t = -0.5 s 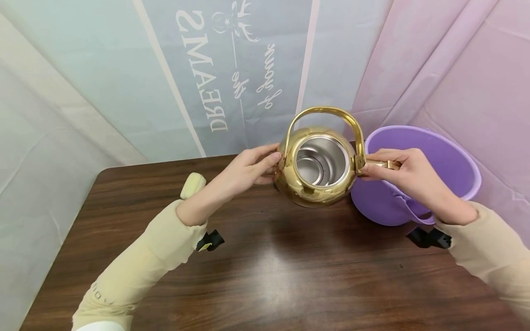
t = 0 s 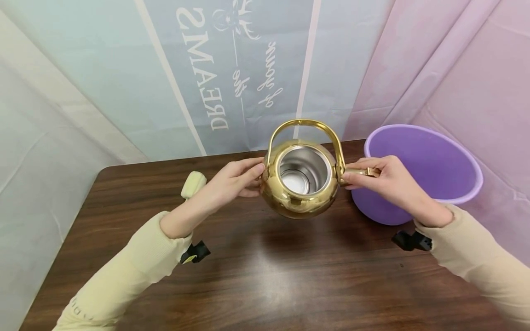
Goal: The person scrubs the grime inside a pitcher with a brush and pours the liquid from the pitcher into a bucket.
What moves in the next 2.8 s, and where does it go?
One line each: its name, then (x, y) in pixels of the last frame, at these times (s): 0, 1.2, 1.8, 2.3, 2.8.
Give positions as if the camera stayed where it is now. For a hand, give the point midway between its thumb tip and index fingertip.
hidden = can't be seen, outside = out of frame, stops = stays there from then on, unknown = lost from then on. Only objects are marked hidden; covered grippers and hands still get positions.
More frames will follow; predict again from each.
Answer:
gold metal teapot: (301, 178) (275, 209) (269, 219) (266, 225) (265, 228)
left hand: (269, 162) (246, 197) (243, 209) (241, 217) (241, 221)
right hand: (347, 175) (314, 203) (305, 213) (300, 218) (299, 220)

